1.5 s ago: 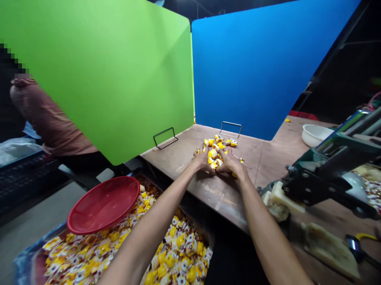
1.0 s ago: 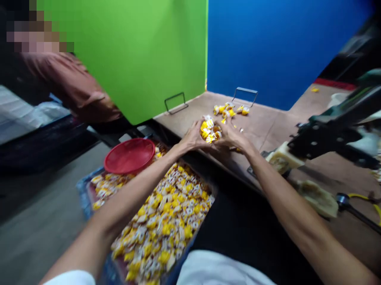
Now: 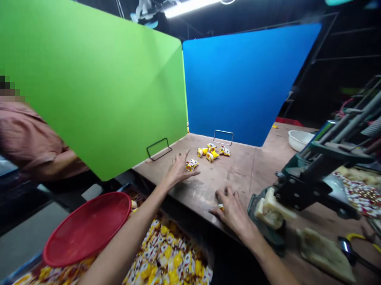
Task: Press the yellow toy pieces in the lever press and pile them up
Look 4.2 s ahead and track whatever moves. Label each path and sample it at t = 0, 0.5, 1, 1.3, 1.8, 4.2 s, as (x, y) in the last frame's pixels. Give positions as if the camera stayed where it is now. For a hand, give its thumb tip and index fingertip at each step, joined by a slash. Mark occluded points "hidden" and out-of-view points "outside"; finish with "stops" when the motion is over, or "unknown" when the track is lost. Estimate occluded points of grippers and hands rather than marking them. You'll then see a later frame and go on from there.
bunch of yellow toy pieces: (213, 152) (210, 151) (199, 167) (164, 269) hidden hidden
dark green lever press: (313, 180) (313, 180) (313, 180) (313, 180) (313, 180) (303, 174)
left hand: (200, 173)/(190, 150) (206, 162)/(206, 141) (197, 179)/(199, 157) outside/(163, 233) outside/(148, 259) (301, 244)/(259, 212)

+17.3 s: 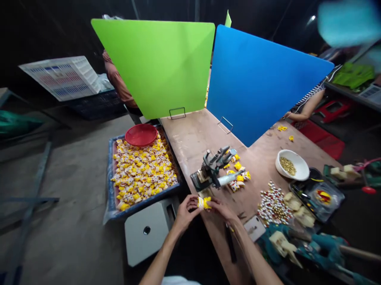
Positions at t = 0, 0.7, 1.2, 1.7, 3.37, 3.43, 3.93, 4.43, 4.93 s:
dark green lever press: (211, 169) (211, 169) (211, 169) (198, 175) (213, 161) (213, 161) (213, 161) (202, 166) (211, 165)
yellow and white toy piece: (204, 203) (199, 177) (200, 178) (199, 175) (184, 150) stops
yellow and white toy piece: hidden hidden hidden hidden (189, 181) (189, 174) (197, 173) (193, 172) (187, 154)
left hand: (203, 208)/(200, 198) (201, 184)/(197, 173) (205, 182)/(200, 172) (204, 180)/(201, 170) (188, 186)/(189, 177) (189, 181)/(189, 172) (200, 179)/(196, 165) (198, 176)/(198, 168) (186, 156)/(184, 147)

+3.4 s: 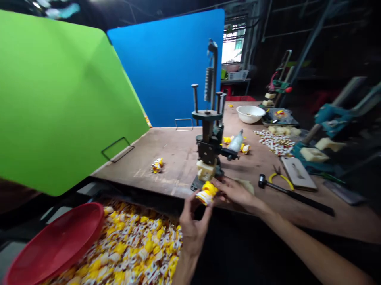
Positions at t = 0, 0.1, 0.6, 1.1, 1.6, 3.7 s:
yellow and white toy piece: (207, 193) (199, 186) (205, 176) (201, 178) (172, 170) (183, 169)
yellow and white toy piece: hidden hidden hidden hidden (248, 150) (169, 168)
left hand: (212, 203)/(201, 193) (207, 196)/(195, 186) (215, 180)/(195, 170) (211, 176)/(200, 171) (173, 173)/(162, 169) (183, 174)/(172, 169)
right hand: (213, 180)/(212, 185) (218, 177)/(216, 181) (251, 114)/(242, 129) (234, 155)/(223, 155) (245, 153)/(248, 149) (242, 170)/(244, 163)

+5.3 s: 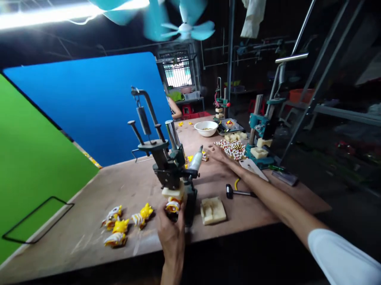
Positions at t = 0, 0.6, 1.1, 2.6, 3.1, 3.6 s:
yellow and white toy piece: (173, 206) (153, 219) stops
yellow and white toy piece: hidden (192, 221) (173, 205) (165, 215) (129, 202) (135, 201)
left hand: (182, 201)/(170, 198) (175, 232)/(164, 220) (181, 208)/(170, 200) (177, 210)/(165, 209) (135, 208)/(115, 211) (192, 209)/(175, 208)

